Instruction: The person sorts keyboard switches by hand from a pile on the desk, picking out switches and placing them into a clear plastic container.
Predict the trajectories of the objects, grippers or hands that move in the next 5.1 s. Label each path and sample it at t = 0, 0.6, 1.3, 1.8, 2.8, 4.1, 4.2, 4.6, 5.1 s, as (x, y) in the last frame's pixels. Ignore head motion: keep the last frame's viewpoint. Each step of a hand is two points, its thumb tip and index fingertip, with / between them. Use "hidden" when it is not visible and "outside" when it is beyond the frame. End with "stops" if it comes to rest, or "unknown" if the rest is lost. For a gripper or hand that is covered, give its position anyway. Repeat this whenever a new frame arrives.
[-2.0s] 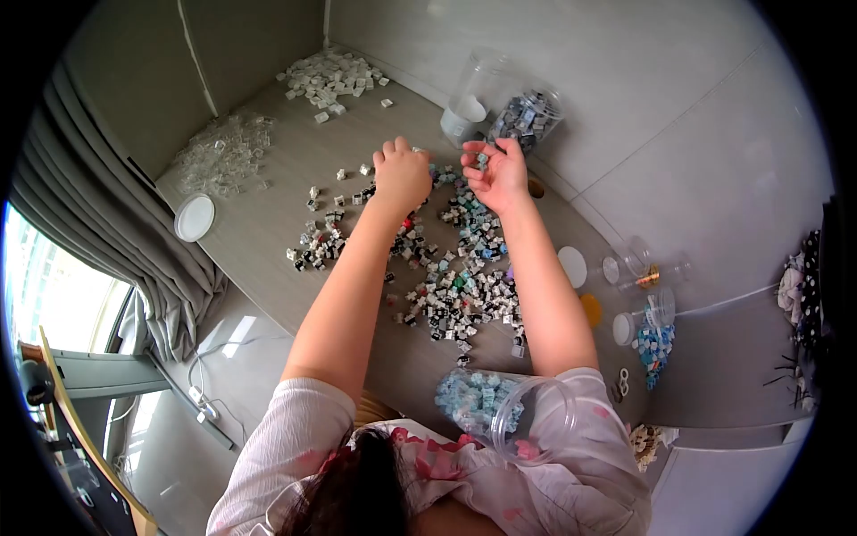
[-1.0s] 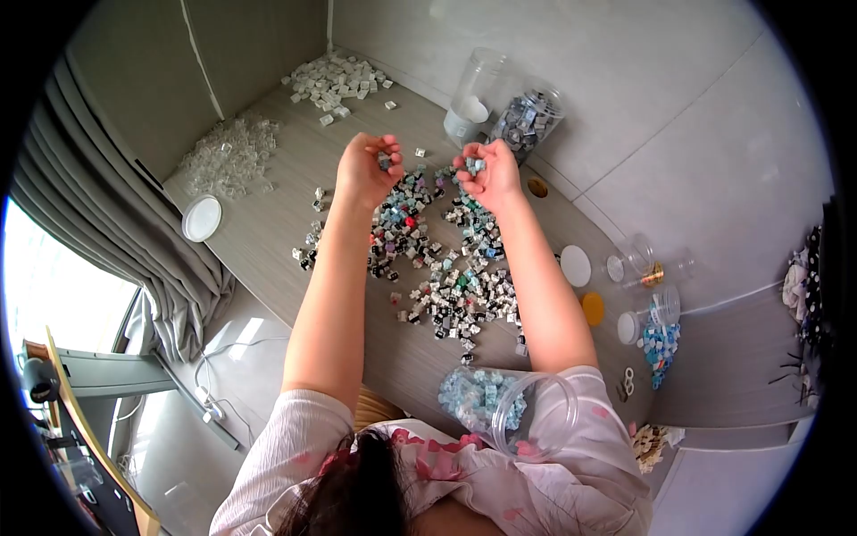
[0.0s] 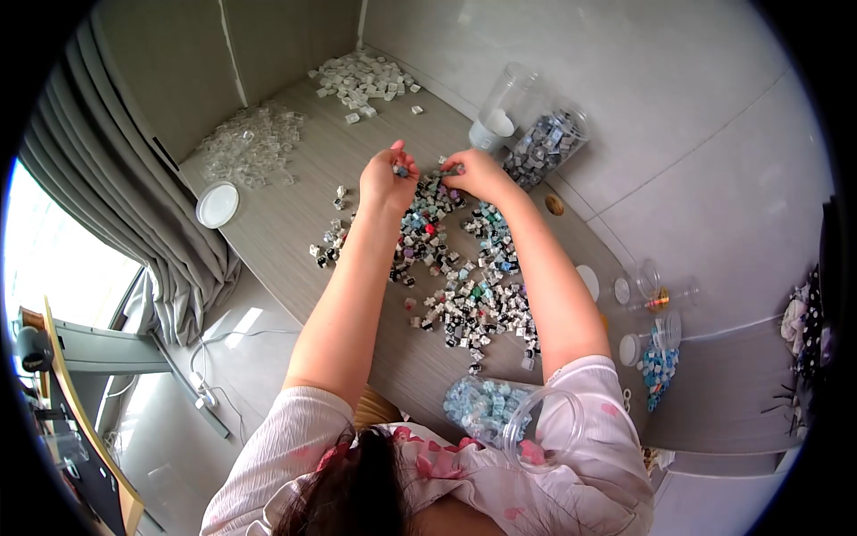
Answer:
handful of light blue keyboard switches: (400, 169) (388, 164) (384, 161) hidden hidden (409, 166) (411, 166) (417, 172) hidden
handful of light blue keyboard switches: (455, 169) hidden hidden hidden hidden hidden hidden hidden (518, 182)
left hand: (396, 149)/(400, 143) (378, 150)/(386, 147) (367, 143)/(376, 139) (414, 165)/(403, 164) (427, 153)/(421, 165) (399, 148)/(413, 138) (400, 148)/(414, 138) (416, 148)/(417, 140) (485, 192)/(479, 182)
right hand: (444, 180)/(446, 169) (443, 163)/(428, 156) (439, 196)/(434, 186) (447, 195)/(451, 183) (464, 212)/(459, 196) (468, 188)/(464, 171) (468, 173)/(466, 161) (487, 184)/(488, 179) (530, 177)/(515, 180)

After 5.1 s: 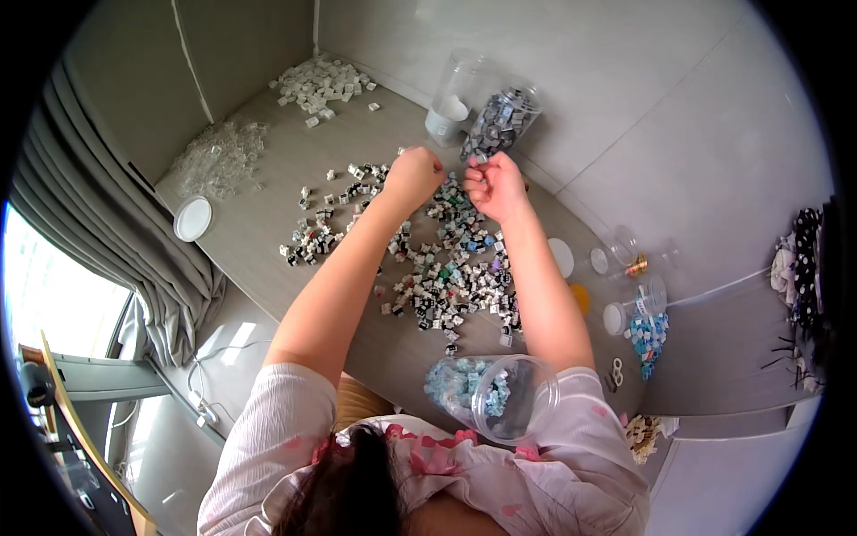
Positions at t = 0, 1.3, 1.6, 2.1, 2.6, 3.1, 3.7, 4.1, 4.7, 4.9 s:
handful of light blue keyboard switches: hidden (432, 278) (547, 386) hidden hidden hidden hidden hidden hidden hidden
left hand: (443, 176)/(436, 167) (427, 228)/(433, 256) (577, 379)/(565, 374) (553, 429)/(545, 421) (559, 456)/(559, 420) (499, 391)/(499, 369) (405, 183)/(406, 169) (400, 177)/(402, 171) (403, 179)/(396, 174) (409, 173)/(403, 173)
right hand: (486, 156)/(471, 161) (527, 384)/(546, 381) (540, 432)/(540, 430) (501, 201)/(493, 191) (470, 191)/(462, 184) (494, 177)/(490, 173) (473, 207)/(466, 195) (468, 204)/(471, 199) (508, 187)/(489, 188) (460, 209)/(461, 204)

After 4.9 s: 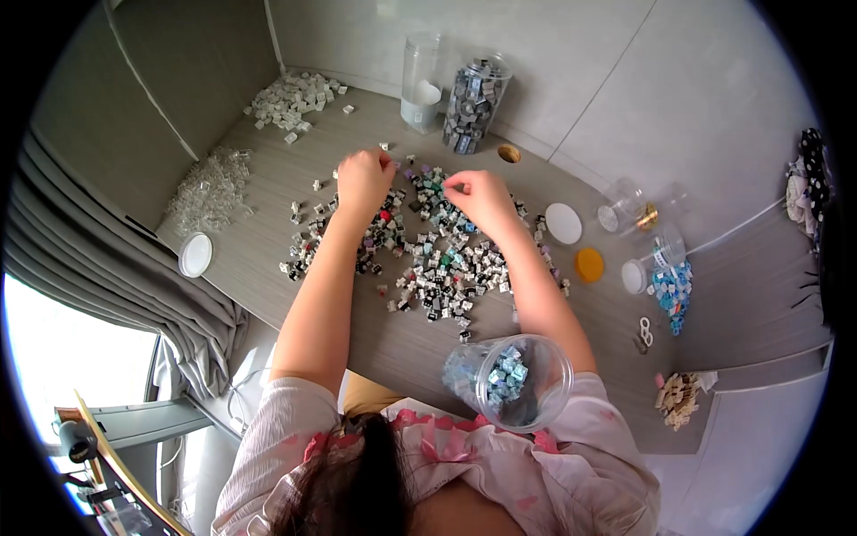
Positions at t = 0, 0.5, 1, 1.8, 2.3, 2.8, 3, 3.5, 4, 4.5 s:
handful of light blue keyboard switches: hidden hidden hidden (422, 183) hidden hidden hidden hidden (408, 170) hidden
left hand: (391, 167)/(386, 168) (379, 174)/(371, 170) (389, 184)/(376, 181) (408, 161)/(436, 162) (371, 149)/(380, 151) (418, 189)/(419, 180) (414, 189)/(417, 180) (422, 194)/(424, 186) (412, 152)/(420, 155) (448, 166)/(443, 171)
right hand: (449, 192)/(450, 187) (446, 198)/(451, 193) (445, 202)/(448, 190) (472, 151)/(458, 160) (441, 165)/(435, 163) (429, 183)/(437, 177) (427, 172)/(436, 171) (462, 197)/(462, 192) (449, 199)/(463, 196) (473, 180)/(468, 181)

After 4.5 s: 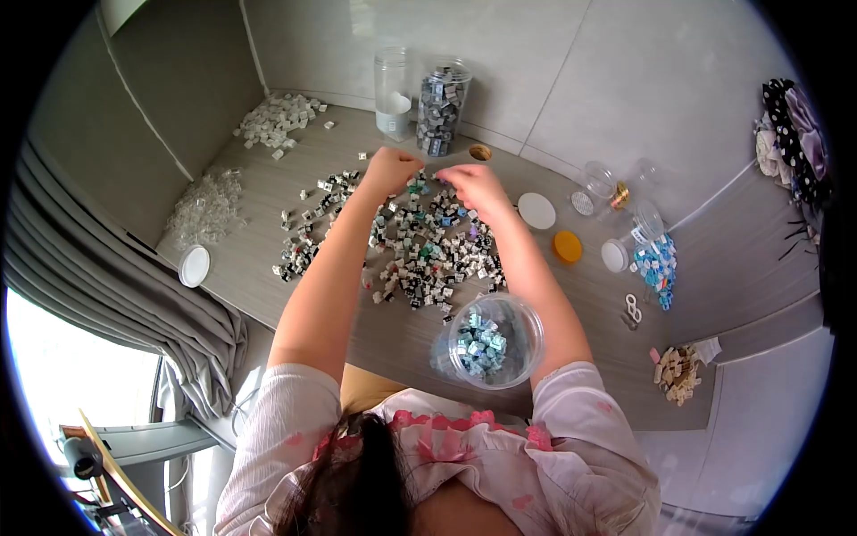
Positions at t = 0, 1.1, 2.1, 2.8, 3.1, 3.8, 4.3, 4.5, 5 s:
left hand: (421, 166)/(417, 172) (428, 173)/(420, 173) (538, 358)/(540, 352) (436, 179)/(446, 198) (410, 169)/(411, 197) (439, 195)/(433, 196) (445, 225)/(443, 212) (444, 227)/(442, 217) (443, 207)/(436, 200)
right hand: (444, 177)/(440, 179) (543, 199)/(532, 208) (563, 194)/(554, 205) (477, 211)/(474, 206) (473, 204)/(472, 202) (473, 208)/(475, 202) (467, 210)/(472, 201) (485, 180)/(487, 178) (494, 177)/(487, 179)

